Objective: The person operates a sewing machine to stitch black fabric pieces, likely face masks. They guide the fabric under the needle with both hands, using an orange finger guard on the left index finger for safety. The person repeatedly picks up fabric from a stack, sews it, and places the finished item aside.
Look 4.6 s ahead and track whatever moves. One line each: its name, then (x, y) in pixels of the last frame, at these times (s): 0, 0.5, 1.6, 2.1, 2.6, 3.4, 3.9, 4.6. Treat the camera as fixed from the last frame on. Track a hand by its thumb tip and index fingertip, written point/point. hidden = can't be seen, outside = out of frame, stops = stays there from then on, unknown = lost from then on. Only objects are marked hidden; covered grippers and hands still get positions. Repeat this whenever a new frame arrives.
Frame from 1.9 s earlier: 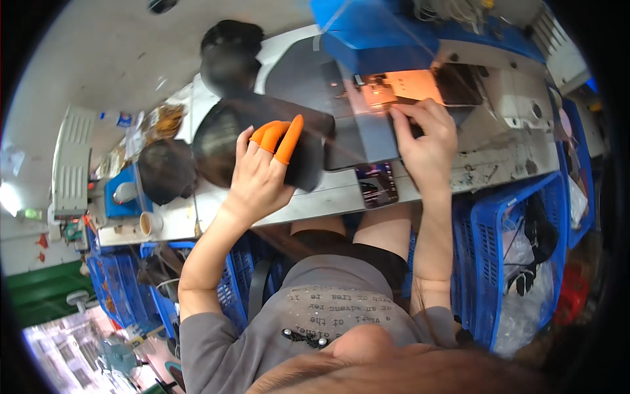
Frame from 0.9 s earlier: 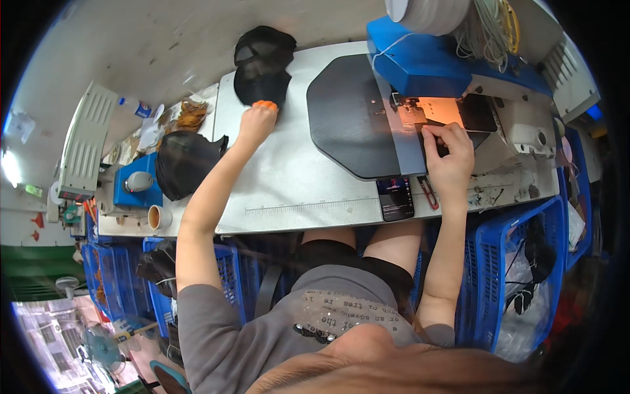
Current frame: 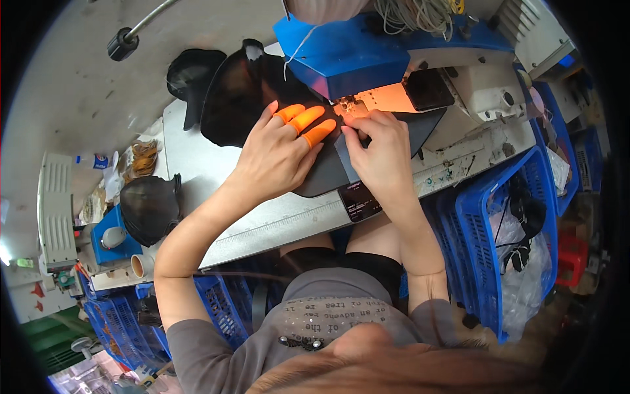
black fabric piece: (258, 100) (255, 80) (267, 117) (282, 127) (266, 112) (253, 147) (224, 158) (147, 204)
left hand: (315, 148)/(328, 124) (312, 126)/(322, 107) (314, 129)/(313, 108) (291, 140)/(315, 114) (299, 123)/(305, 99) (294, 137)/(287, 114) (247, 193)/(257, 164) (197, 138)/(191, 108)
right hand: (346, 129)/(347, 125) (344, 113)/(344, 107) (366, 127)/(367, 123) (365, 128)/(365, 120) (366, 129)/(366, 125) (365, 127)/(366, 123) (370, 123)/(371, 118) (373, 124)/(373, 118)

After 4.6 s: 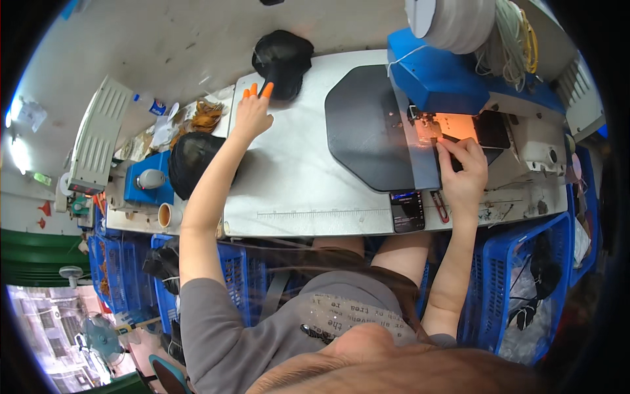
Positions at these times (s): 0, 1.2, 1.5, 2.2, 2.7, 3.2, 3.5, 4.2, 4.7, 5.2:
black fabric piece: hidden (298, 130) (345, 140) (351, 101) (353, 83) (346, 84) (350, 113) (353, 111) (347, 121) (354, 120)
left hand: (268, 113)/(272, 84) (308, 143)/(295, 149) (382, 161)/(371, 143) (383, 143)/(404, 129) (385, 123)/(396, 111) (383, 122)/(390, 113) (386, 136)/(394, 117) (380, 130)/(399, 112) (383, 125)/(390, 104) (391, 118)/(386, 100)
right hand: (441, 147)/(442, 143) (439, 146)/(441, 143) (435, 151)/(437, 149) (420, 139)/(424, 135) (421, 131)/(424, 129) (435, 151)/(438, 145) stops

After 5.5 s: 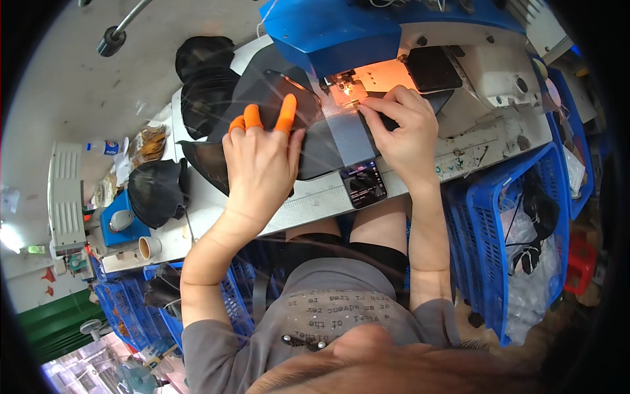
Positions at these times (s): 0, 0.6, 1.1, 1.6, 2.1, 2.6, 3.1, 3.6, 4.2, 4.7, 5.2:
black fabric piece: (246, 143) (236, 154) (191, 152) (130, 179) (157, 189) stops
black fabric piece: hidden hidden (160, 146) (160, 146) (160, 146) (191, 108) (243, 112) (250, 90) (248, 80) (249, 86) (271, 118)
left hand: (296, 134)/(288, 105) (272, 178)/(266, 146) (186, 160)/(183, 147) (167, 171)/(147, 158) (242, 157)/(239, 137) (239, 105)/(235, 96) (317, 138)/(323, 108) (316, 127)/(321, 99) (310, 116)/(315, 90) (300, 113)/(314, 88) (319, 121)/(312, 109)
right hand: (364, 108)/(367, 105) (366, 105)/(371, 101) (373, 104)/(375, 97) (374, 103)/(375, 97) (371, 104)/(374, 99) (366, 104)/(370, 99) (348, 116)/(353, 107) (347, 101)/(350, 96) (353, 99)/(354, 95) (372, 111)/(373, 105) (370, 110)/(370, 105)

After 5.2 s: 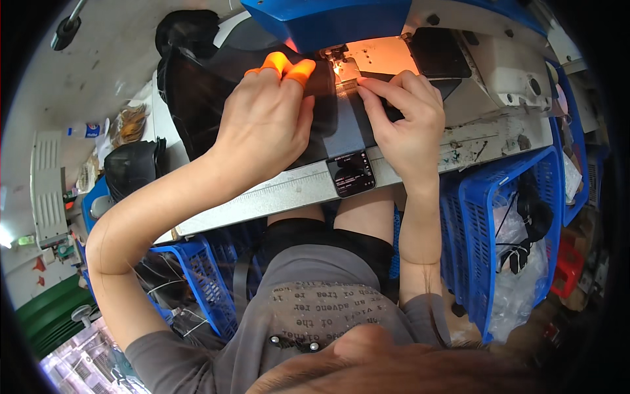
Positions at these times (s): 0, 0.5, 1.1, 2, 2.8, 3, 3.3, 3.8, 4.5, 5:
black fabric piece: (236, 103) (237, 87) (233, 100) (226, 131) (228, 195) (274, 224) (298, 231) (293, 232) (289, 203) (287, 207)
left hand: (304, 102)/(296, 88) (274, 96)/(298, 69) (295, 85)/(289, 61) (287, 120)/(276, 87) (225, 214)/(226, 199) (283, 234)/(280, 223) (292, 219)/(284, 209) (282, 208)/(278, 203) (276, 165)/(275, 166) (277, 165)/(278, 167)
right hand: (364, 92)/(365, 86) (362, 94)/(364, 88) (362, 93)/(362, 88) (362, 93)/(363, 88) (336, 173)/(341, 153) (289, 238)/(288, 218) (309, 214)/(310, 208) (302, 209)/(301, 199) (291, 171)/(289, 166) (292, 174)/(290, 174)

